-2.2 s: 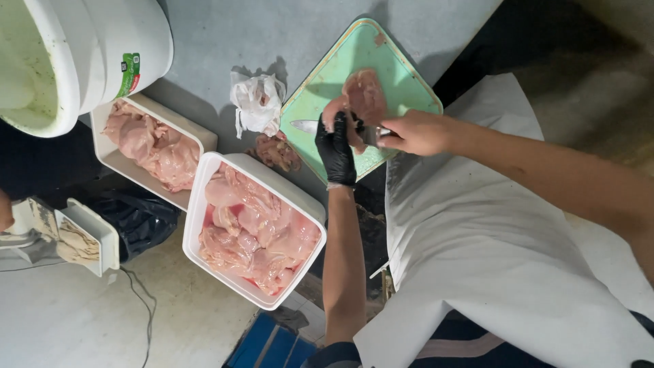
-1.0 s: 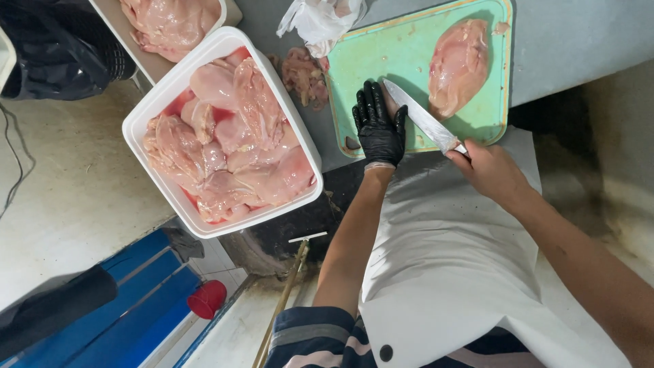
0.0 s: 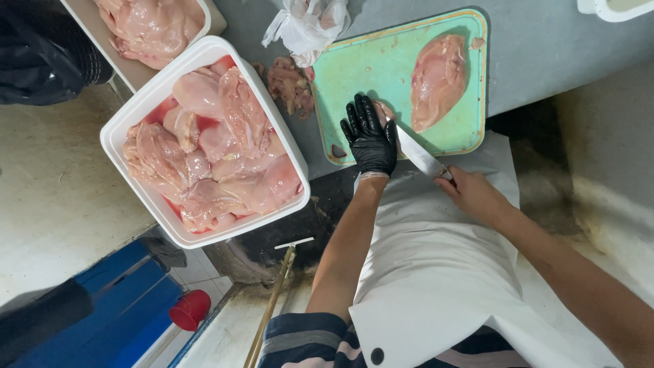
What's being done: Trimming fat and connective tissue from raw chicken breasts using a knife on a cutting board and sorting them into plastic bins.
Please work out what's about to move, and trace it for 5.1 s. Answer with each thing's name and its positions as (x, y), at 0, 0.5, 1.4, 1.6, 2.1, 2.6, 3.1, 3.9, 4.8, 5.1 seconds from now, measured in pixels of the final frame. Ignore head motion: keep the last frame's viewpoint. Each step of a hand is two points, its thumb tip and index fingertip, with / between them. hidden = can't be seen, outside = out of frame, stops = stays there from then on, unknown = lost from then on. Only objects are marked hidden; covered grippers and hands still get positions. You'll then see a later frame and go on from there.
large kitchen knife: (422, 158) (440, 176) (495, 148) (519, 127) (521, 115) (462, 91) (499, 143) (506, 112) (484, 78) (484, 135)
raw chicken breast: (438, 81) (438, 81) (438, 81) (438, 81) (444, 65) (459, 107) (454, 106) (470, 93) (493, 79) (485, 86)
small chicken tenderloin strip: (384, 118) (387, 125) (177, 32) hidden hidden hidden hidden hidden hidden hidden
left hand: (394, 119)/(365, 98) (370, 110)/(373, 100) (203, 37)/(172, 30) (390, 62)/(393, 31) (454, 89)/(454, 78) (439, 108)/(452, 102) (300, 81)/(299, 70) (437, 97)/(450, 66) (469, 103)/(473, 66) (467, 106)/(475, 69)
right hand: (438, 177)/(451, 188) (464, 198)/(474, 195) (525, 182)/(535, 190) (538, 163)/(546, 184) (538, 155)/(545, 173) (484, 120)/(507, 137) (529, 170)/(547, 182) (523, 150)/(535, 167) (491, 116)/(492, 128) (497, 156)/(502, 171)

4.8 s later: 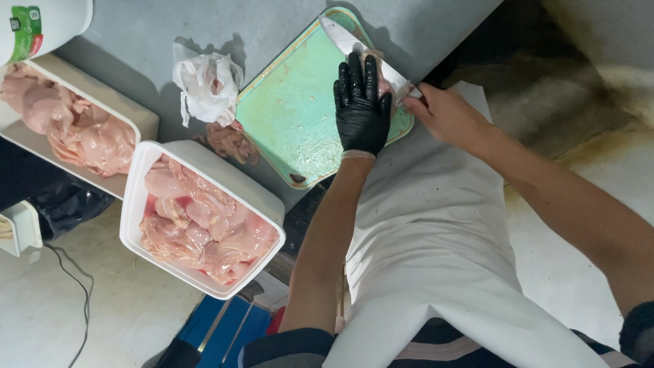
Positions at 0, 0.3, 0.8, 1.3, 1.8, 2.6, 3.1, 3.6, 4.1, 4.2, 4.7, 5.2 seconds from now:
large kitchen knife: (383, 70) (414, 119) (401, 116) (417, 157) (410, 162) (352, 133) (422, 105) (433, 98) (386, 66) (386, 68) (406, 111) (408, 122)
raw chicken breast: (380, 77) (382, 81) (384, 85) (387, 82) (368, 97) (368, 97) (368, 97) (375, 82) (374, 79) (374, 79) (372, 80) (378, 83)
thin chicken slice: hidden hidden hidden hidden (339, 55) (242, 92) (97, 149) stops
left hand: (388, 92)/(370, 60) (390, 94)/(375, 61) (400, 91)/(373, 56) (406, 84)/(376, 55) (317, 67)/(321, 62) (215, 124)/(205, 104) (240, 113)/(204, 91) (384, 101)/(367, 70) (391, 96)/(369, 61) (391, 96)/(369, 59) (392, 94)/(367, 59) (402, 97)/(371, 59)
right hand: (406, 103)/(417, 110) (433, 136)/(450, 145) (406, 127)/(422, 132) (438, 172)/(448, 173) (446, 178)/(460, 179) (383, 152)/(406, 157) (446, 130)/(458, 152) (459, 118)/(468, 146) (410, 90)/(423, 115) (410, 94)/(422, 118) (419, 121)/(432, 131) (418, 132)/(433, 134)

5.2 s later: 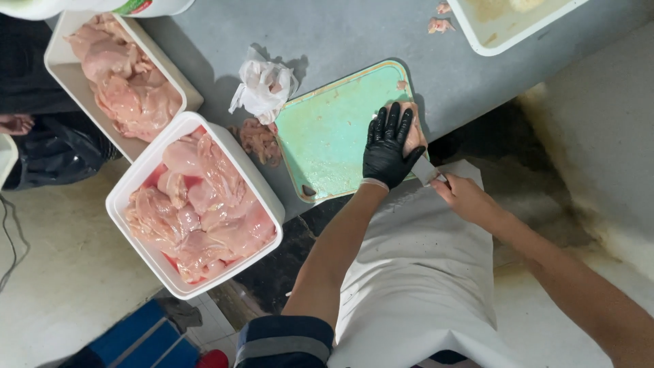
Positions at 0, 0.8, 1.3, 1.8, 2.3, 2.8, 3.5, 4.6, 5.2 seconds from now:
large kitchen knife: (425, 171) (418, 198) (416, 232) (425, 162) (382, 162) (393, 175) (441, 151) (428, 150) (419, 162)
raw chicken breast: (411, 131) (405, 135) (393, 138) (376, 152) (376, 152) (376, 152) (391, 129) (406, 126) (407, 134)
thin chicken slice: hidden hidden hidden (378, 124) (331, 119) (290, 147) (292, 120) stops
left hand: (425, 149)/(410, 111) (428, 150)/(408, 112) (402, 120)/(395, 109) (354, 137)/(355, 116) (320, 151)/(307, 120) (274, 167)/(271, 160) (408, 156)/(399, 124) (419, 149)/(414, 115) (421, 154)/(411, 116)
right hand: (433, 180)/(442, 188) (428, 214)/(436, 220) (436, 244)/(446, 252) (447, 186)/(453, 206) (398, 181)/(419, 193) (417, 199)/(425, 217) (457, 179)/(459, 197) (440, 164)/(444, 182) (423, 171)/(433, 184)

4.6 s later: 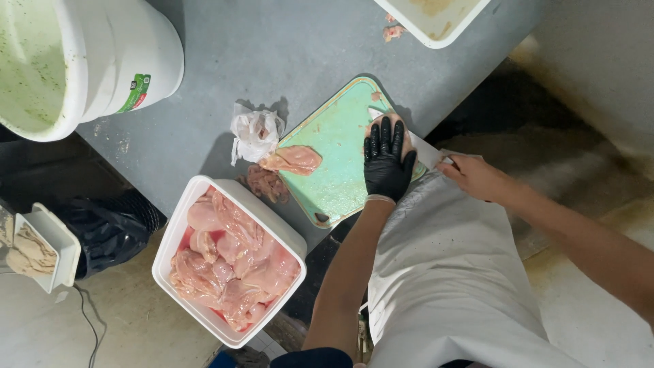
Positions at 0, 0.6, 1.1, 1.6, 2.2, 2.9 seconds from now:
large kitchen knife: (424, 151) (419, 165) (420, 181) (419, 201) (425, 229) (397, 185)
raw chicken breast: (393, 136) (397, 142) (399, 142) (399, 146) (387, 155) (387, 155)
thin chicken slice: hidden hidden hidden hidden (351, 134) (308, 155)
left hand: (415, 152)/(400, 122) (419, 157)/(397, 123) (426, 163)/(400, 123) (426, 164)/(398, 124) (343, 131)/(334, 125) (307, 167)/(309, 156)
right hand: (439, 162)/(450, 178) (424, 172)/(440, 182) (431, 187)/(449, 198) (434, 209)/(446, 225) (449, 232)/(470, 240) (424, 205)/(444, 220)

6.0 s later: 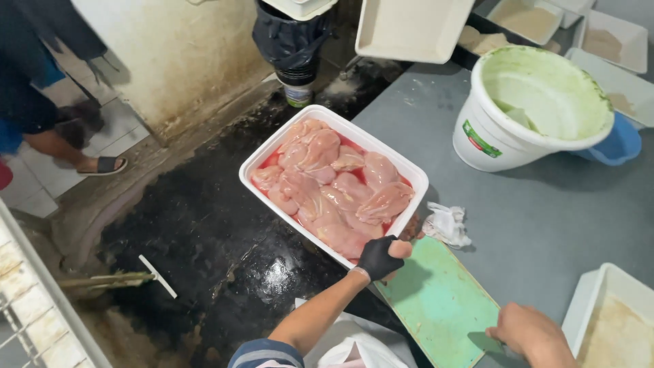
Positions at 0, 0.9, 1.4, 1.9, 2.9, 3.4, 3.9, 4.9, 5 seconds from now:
large kitchen knife: (490, 343) (497, 334) (487, 334) (493, 337) (504, 350) outside outside (459, 350) (456, 342)
raw chicken breast: (400, 248) (400, 162) (400, 130) stops
cream rectangular plastic bin: (411, 26) (411, 26) (396, 118) (422, 126) stops
raw chicken breast: hidden hidden hidden hidden (355, 172) (428, 316) (424, 311) (414, 285) (413, 285)
right hand: (490, 333)/(509, 339) (493, 340)/(509, 355) (486, 347)/(501, 359) (493, 345)/(513, 364) outside outside outside outside (460, 363)/outside

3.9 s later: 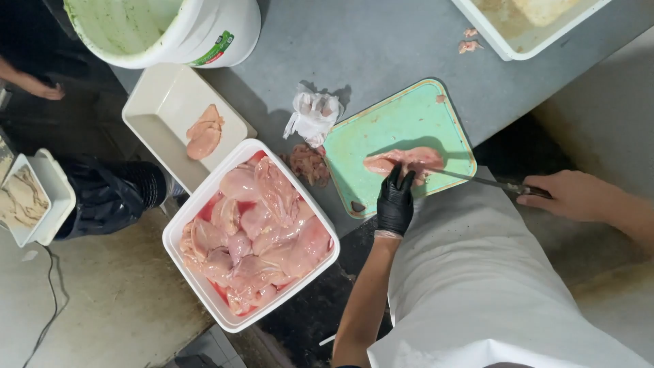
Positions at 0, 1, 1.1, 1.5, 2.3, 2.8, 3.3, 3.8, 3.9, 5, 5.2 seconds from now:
large kitchen knife: (485, 182) (442, 172) (432, 173) (452, 164) (480, 138) (435, 160) (443, 197) (441, 183) (440, 185) (416, 185) (419, 192)
raw chicken breast: (405, 162) (376, 167) (375, 168) (376, 164) (415, 144) (420, 136) (423, 142) (429, 130) stops
small chicken tenderloin strip: hidden hidden hidden hidden hidden (411, 146) (409, 128) (373, 159) (377, 165) (379, 158) (381, 159)
left hand: (404, 189)/(411, 169) (388, 193)/(383, 177) (388, 193)/(385, 179) (387, 195)/(383, 176) (408, 153)/(401, 151) (413, 152)/(408, 146) (417, 134)/(415, 129) (384, 184)/(365, 157) (386, 186)/(367, 165) (393, 163)/(366, 148) (392, 166)/(367, 149)
right hand: (520, 199)/(532, 203) (462, 180)/(484, 178) (453, 180)/(474, 178) (467, 178)/(477, 179) (490, 180)/(500, 178) (442, 172)/(452, 183) (463, 206)/(465, 214) (461, 203)/(478, 208) (460, 203)/(477, 209) (431, 200)/(442, 204) (438, 206)/(448, 213)

